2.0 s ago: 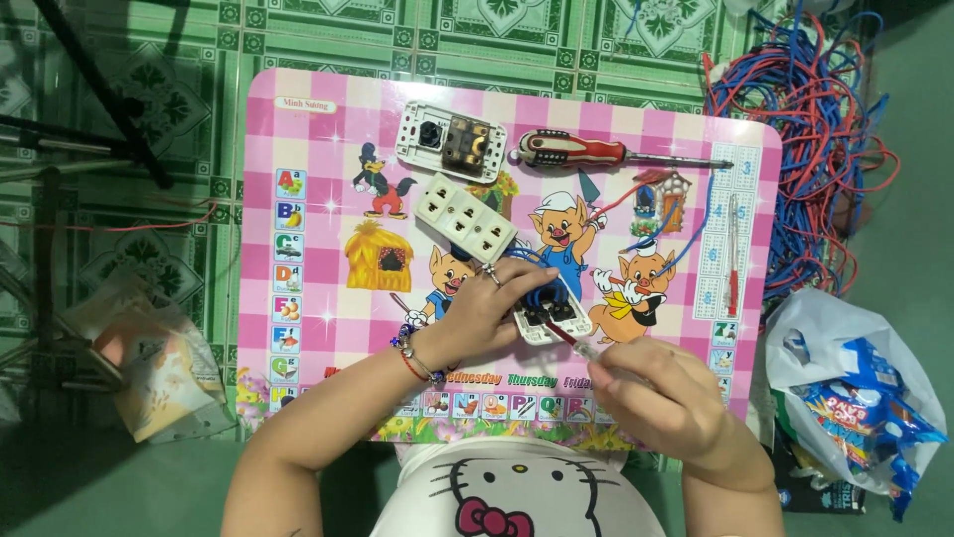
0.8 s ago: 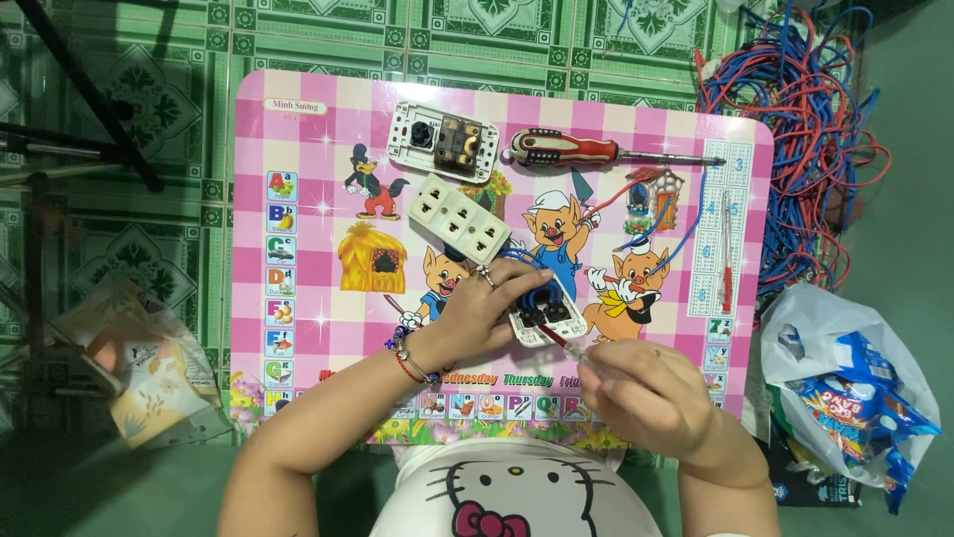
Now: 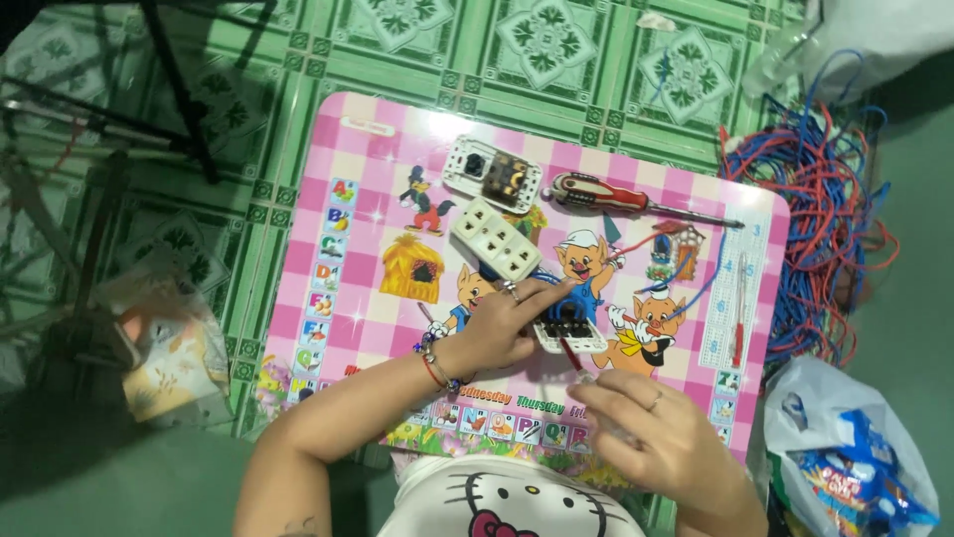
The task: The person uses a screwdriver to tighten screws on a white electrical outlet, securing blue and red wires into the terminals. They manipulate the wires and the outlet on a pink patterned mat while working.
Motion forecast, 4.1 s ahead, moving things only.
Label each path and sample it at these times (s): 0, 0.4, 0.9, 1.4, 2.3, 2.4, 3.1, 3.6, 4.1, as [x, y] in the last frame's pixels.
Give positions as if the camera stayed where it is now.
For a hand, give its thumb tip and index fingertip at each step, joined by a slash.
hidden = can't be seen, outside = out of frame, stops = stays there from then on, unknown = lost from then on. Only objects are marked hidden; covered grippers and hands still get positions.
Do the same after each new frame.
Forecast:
clear tester screwdriver with red cap: [578, 370] [592, 364] [607, 351] [610, 348] [640, 349] [634, 365] [638, 362] [634, 353] [598, 357]
left hand: [532, 325]/[568, 287] [559, 335]/[566, 296] [557, 340]/[559, 310] [549, 337]/[548, 313] [554, 344]/[552, 318] stops
right hand: [588, 417]/[616, 438] [606, 400]/[630, 407] [618, 387]/[642, 392] [620, 383]/[644, 392] [606, 345]/[634, 327] [601, 360]/[616, 347] [607, 355]/[626, 343] [600, 343]/[634, 337] [584, 353]/[606, 373]

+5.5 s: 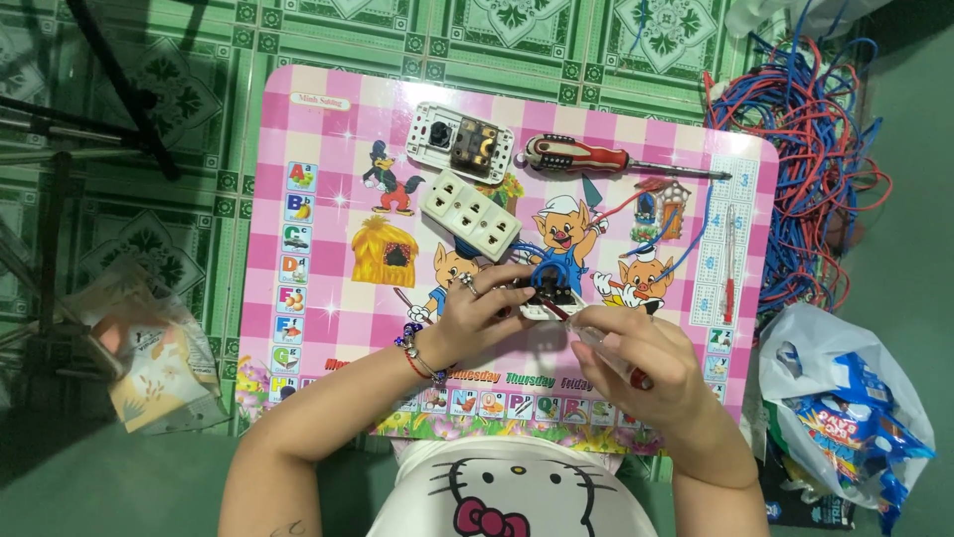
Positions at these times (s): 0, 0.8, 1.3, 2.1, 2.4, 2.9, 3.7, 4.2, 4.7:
clear tester screwdriver with red cap: [602, 348] [609, 342] [618, 343] [601, 332] [605, 339] [601, 325] [595, 335] [594, 343] [604, 329]
left hand: [538, 316]/[534, 295] [544, 323]/[532, 291] [550, 324]/[537, 291] [537, 319]/[530, 299] [534, 319]/[520, 302] [539, 323]/[528, 303] [537, 325]/[525, 299] [532, 314]/[537, 297] [534, 325]/[516, 306]
right hand: [579, 343]/[599, 350] [587, 341]/[611, 326] [594, 340]/[608, 324] [587, 340]/[618, 353] [641, 376]/[612, 351] [580, 356]/[633, 338] [572, 350]/[583, 351] [582, 356]/[576, 340] [581, 334]/[599, 341]

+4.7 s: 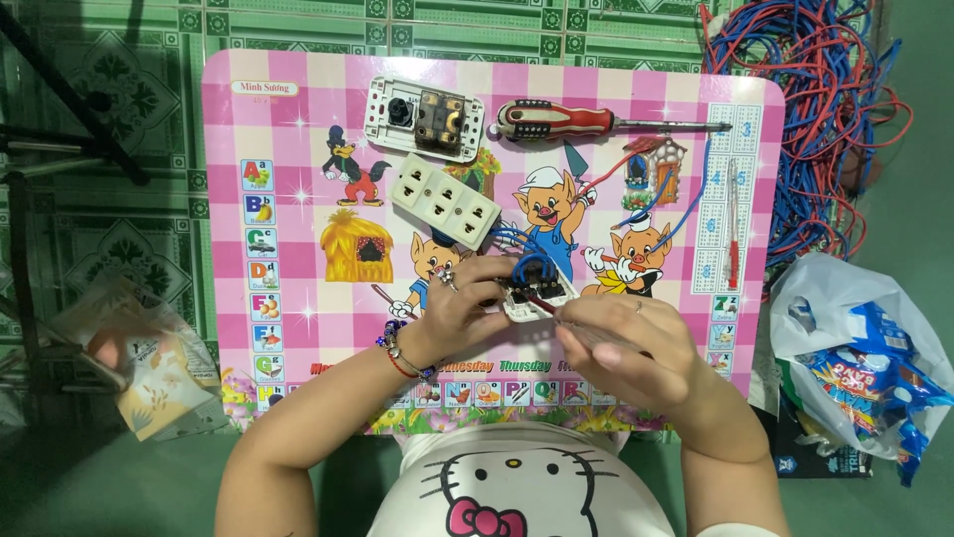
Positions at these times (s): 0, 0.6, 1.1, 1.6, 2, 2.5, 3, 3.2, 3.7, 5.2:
clear tester screwdriver with red cap: [584, 331] [586, 327] [583, 327] [563, 332] [558, 322] [534, 295] [515, 275] [495, 266] [510, 318] [435, 280]
left hand: [522, 316]/[501, 297] [529, 312]/[518, 267] [532, 312]/[520, 266] [532, 314]/[523, 267] [525, 326]/[543, 280] [515, 300]/[526, 290] [535, 286]/[548, 282] [539, 293]/[554, 286] [546, 310]/[542, 303] [493, 298]/[511, 306]
right hand: [564, 333]/[575, 351] [564, 331]/[590, 341] [563, 326]/[589, 339] [535, 343]/[537, 350] [542, 327]/[544, 334] [517, 319]/[532, 299] [533, 293]/[540, 258] [536, 301]/[538, 270] [536, 310]/[540, 278] [540, 314]/[541, 279]

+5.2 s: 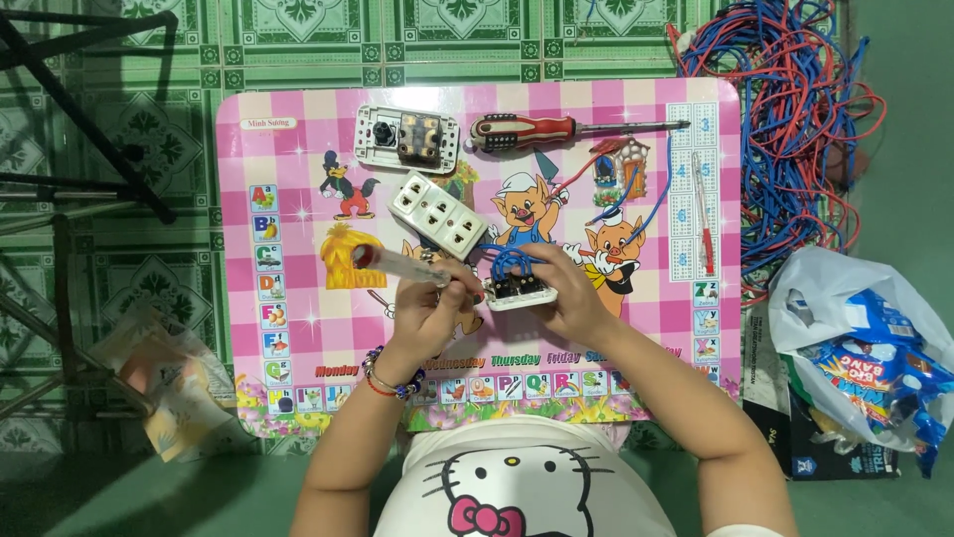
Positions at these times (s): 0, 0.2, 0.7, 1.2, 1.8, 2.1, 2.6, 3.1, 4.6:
clear tester screwdriver with red cap: [410, 267] [416, 265] [409, 267] [441, 309] [395, 222] [421, 223] [451, 232] [452, 276] [467, 302]
left hand: [462, 279]/[482, 289] [474, 279]/[488, 287] [477, 282]/[482, 277] [513, 306]/[493, 287] [392, 256]/[427, 227] [425, 248]/[444, 223] [479, 260]/[479, 260] [470, 288]/[484, 244] [489, 300]/[506, 272]

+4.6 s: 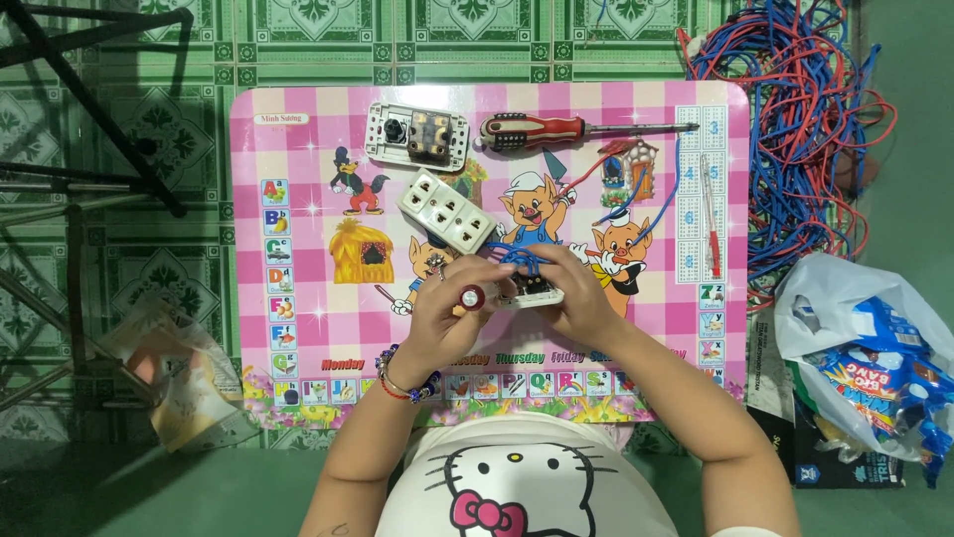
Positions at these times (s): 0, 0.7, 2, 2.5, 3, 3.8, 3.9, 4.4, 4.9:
clear tester screwdriver with red cap: [474, 297] [478, 297] [475, 270] [479, 269] [474, 298] [396, 269] [413, 278] [455, 261] [428, 262]
left hand: [496, 295]/[513, 267] [510, 292]/[502, 278] [491, 284]/[494, 276] [490, 281]/[493, 276] [513, 298]/[494, 281] [446, 272]/[449, 232] [447, 270]/[453, 215] [501, 293]/[483, 258] [494, 282]/[470, 256]

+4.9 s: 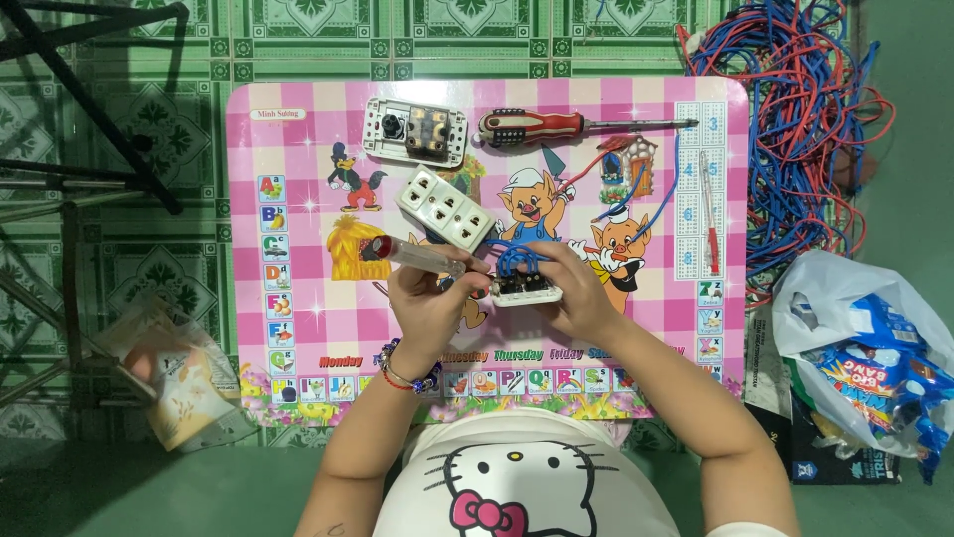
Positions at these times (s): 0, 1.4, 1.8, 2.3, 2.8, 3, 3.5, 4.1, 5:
clear tester screwdriver with red cap: [426, 260] [513, 194] [611, 175] [611, 175] [611, 175] [611, 175] [575, 218] [557, 208] hidden
left hand: [493, 279]/[469, 253] [496, 253]/[481, 250] [498, 271]/[502, 267] [501, 285]/[503, 290] [524, 275]/[532, 271] [632, 238]/[632, 236] [628, 193]/[635, 189] [582, 180]/[595, 175] [522, 326]/[533, 283]

